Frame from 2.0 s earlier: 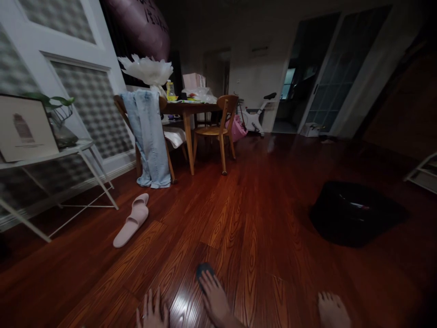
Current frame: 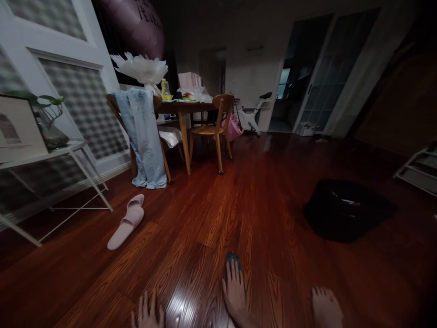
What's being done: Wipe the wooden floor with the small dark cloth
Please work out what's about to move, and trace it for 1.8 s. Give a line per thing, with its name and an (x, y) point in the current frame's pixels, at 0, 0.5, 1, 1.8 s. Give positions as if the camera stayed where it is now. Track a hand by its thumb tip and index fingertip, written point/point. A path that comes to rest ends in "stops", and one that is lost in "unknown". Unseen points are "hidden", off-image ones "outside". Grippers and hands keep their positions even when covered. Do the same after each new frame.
small dark teal cloth: (234, 264) (260, 255) (261, 258) (182, 271)
right hand: (225, 278)/(228, 264) (249, 262)/(252, 251) (247, 259)/(256, 251) (178, 296)/(173, 276)

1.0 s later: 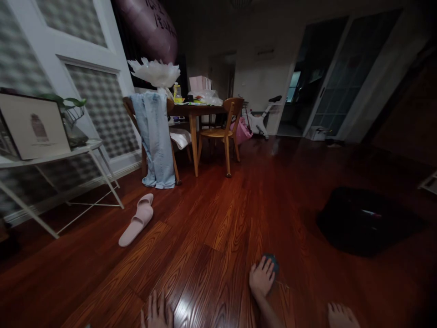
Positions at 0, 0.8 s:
small dark teal cloth: (270, 266) (189, 272)
right hand: (256, 265)/(265, 258) (186, 298)/(181, 277)

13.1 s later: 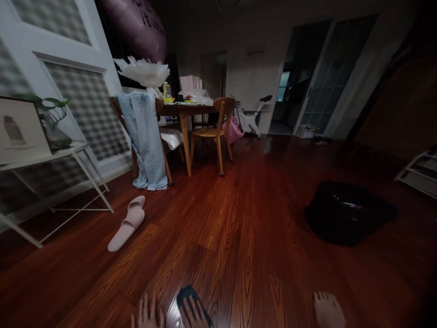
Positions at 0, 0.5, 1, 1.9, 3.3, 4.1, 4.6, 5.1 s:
small dark teal cloth: (189, 300) (214, 270) (185, 301) (185, 301) (206, 281) (224, 257) (213, 275) (200, 272)
right hand: (270, 302)/(264, 275) (209, 287)/(204, 271) (219, 304)/(217, 287) (239, 308)/(230, 287) (243, 297)/(233, 276) (220, 270)/(215, 256) (216, 290)/(215, 269) (198, 291)/(193, 276)

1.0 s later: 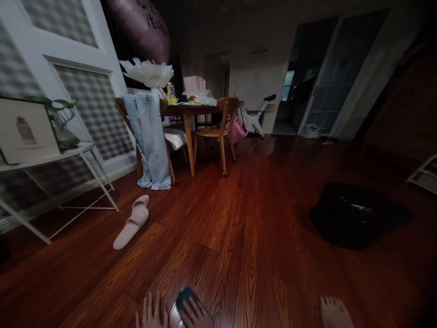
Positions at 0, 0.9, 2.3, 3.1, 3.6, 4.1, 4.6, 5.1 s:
small dark teal cloth: (188, 301) (188, 301) (209, 281) (227, 258) (215, 276) (203, 272) (226, 264) (192, 292)
right hand: (221, 305)/(220, 288) (242, 310)/(233, 287) (245, 298)/(236, 276) (222, 270)/(218, 256) (219, 291)/(218, 270) (201, 291)/(195, 275) (219, 279)/(216, 263) (199, 303)/(198, 287)

